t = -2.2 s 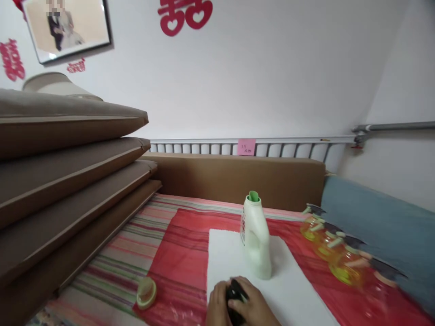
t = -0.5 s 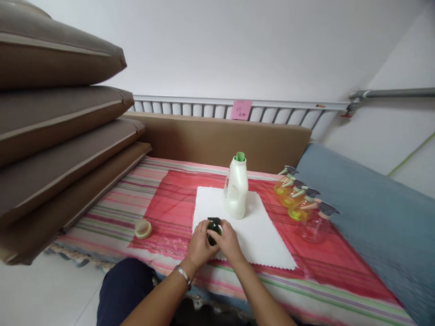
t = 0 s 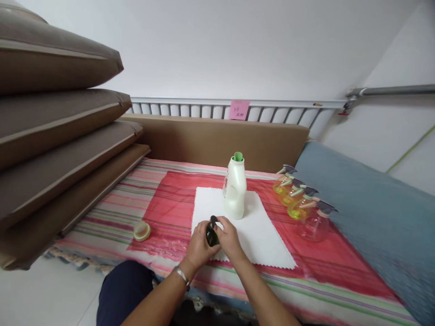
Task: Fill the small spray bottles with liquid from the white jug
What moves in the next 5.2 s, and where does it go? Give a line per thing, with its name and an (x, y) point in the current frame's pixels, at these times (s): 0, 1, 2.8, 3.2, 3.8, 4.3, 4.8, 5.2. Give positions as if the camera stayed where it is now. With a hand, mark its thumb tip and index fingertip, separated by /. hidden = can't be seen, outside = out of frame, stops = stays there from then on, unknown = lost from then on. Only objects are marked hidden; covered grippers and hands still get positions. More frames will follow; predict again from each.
dark green bottle: (212, 236) (212, 237) (212, 238) (215, 239) (218, 239) stops
black pump head: (214, 221) (234, 196) (202, 221) stops
white jug with green spout: (235, 187) (235, 187) (299, 261) (295, 263) (289, 265) (290, 260) (287, 254) (287, 252)
left hand: (219, 242)/(214, 223) (217, 246)/(210, 222) (216, 251)/(209, 223) (221, 254)/(213, 223) (223, 256)/(216, 223) stops
right hand: (215, 224)/(212, 219) (227, 199)/(226, 194) (301, 244)/(313, 256) unknown

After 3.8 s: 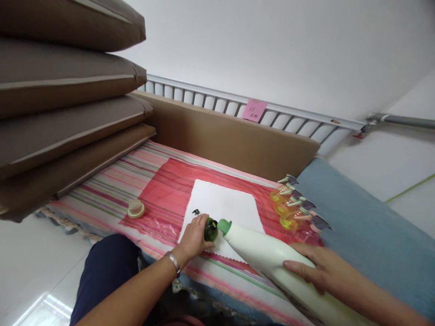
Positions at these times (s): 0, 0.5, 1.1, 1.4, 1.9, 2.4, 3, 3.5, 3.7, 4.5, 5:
white jug with green spout: (285, 267) (288, 263) (287, 257) (288, 256) (289, 252) (289, 252) (290, 251) (290, 251) (290, 250) stops
right hand: (282, 261)/(289, 271) (278, 251)/(285, 259) (276, 248)/(280, 250) (274, 245)/(281, 249) (275, 244)/(283, 246) (273, 244)/(284, 247) (274, 243)/(283, 247) (274, 243)/(283, 246) (273, 243)/(282, 245) (272, 241)/(280, 243) (271, 240)/(279, 242)

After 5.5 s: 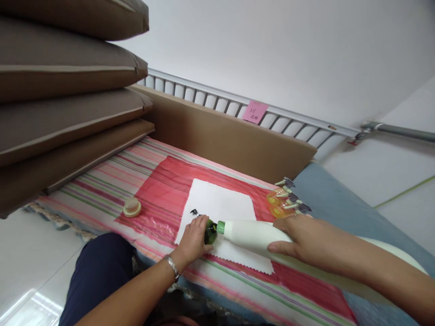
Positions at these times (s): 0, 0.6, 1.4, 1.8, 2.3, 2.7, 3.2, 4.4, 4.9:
dark green bottle: (210, 234) (210, 233) (209, 232) (205, 230) (203, 230) (202, 230) (199, 232) (205, 230) (205, 230)
black pump head: (194, 212) (194, 212) (194, 212) (194, 212) (194, 212) (194, 212) (193, 212) (218, 210) (214, 220)
white jug with green spout: (292, 250) (291, 248) (289, 248) (273, 262) (247, 196) (239, 195) stops
right hand: (271, 243)/(278, 243) (268, 242)/(277, 242) (269, 245)/(277, 244) (276, 246)/(282, 260) (262, 201)/(257, 209) (246, 204)/(243, 209) (196, 208)/(199, 207) (217, 214)/(217, 210) (210, 225)/(209, 215)

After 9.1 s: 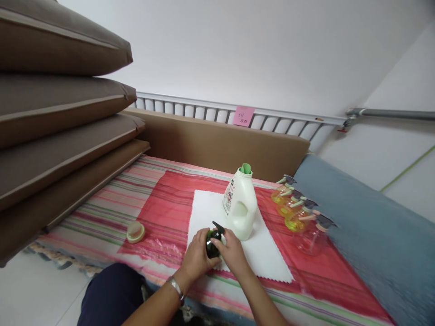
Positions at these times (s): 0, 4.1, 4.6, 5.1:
dark green bottle: (213, 245) (295, 280) (341, 264) (335, 267)
black pump head: (218, 229) (315, 260) (366, 248) (352, 251)
left hand: (217, 258)/(212, 231) (287, 292)/(266, 246) unknown
right hand: (213, 239)/(214, 230) (309, 271)/(303, 259) (353, 250)/(349, 244) (352, 263)/(351, 253)

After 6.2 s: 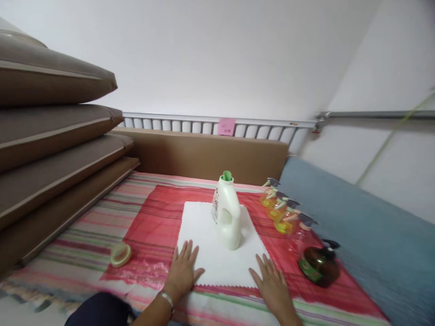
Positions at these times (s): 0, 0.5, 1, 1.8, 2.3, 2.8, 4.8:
left hand: (201, 268)/(199, 247) (218, 282)/(221, 260) (192, 286)/(194, 260) unknown
right hand: (251, 272)/(257, 257) (251, 269)/(257, 255) (242, 260)/(244, 242) unknown

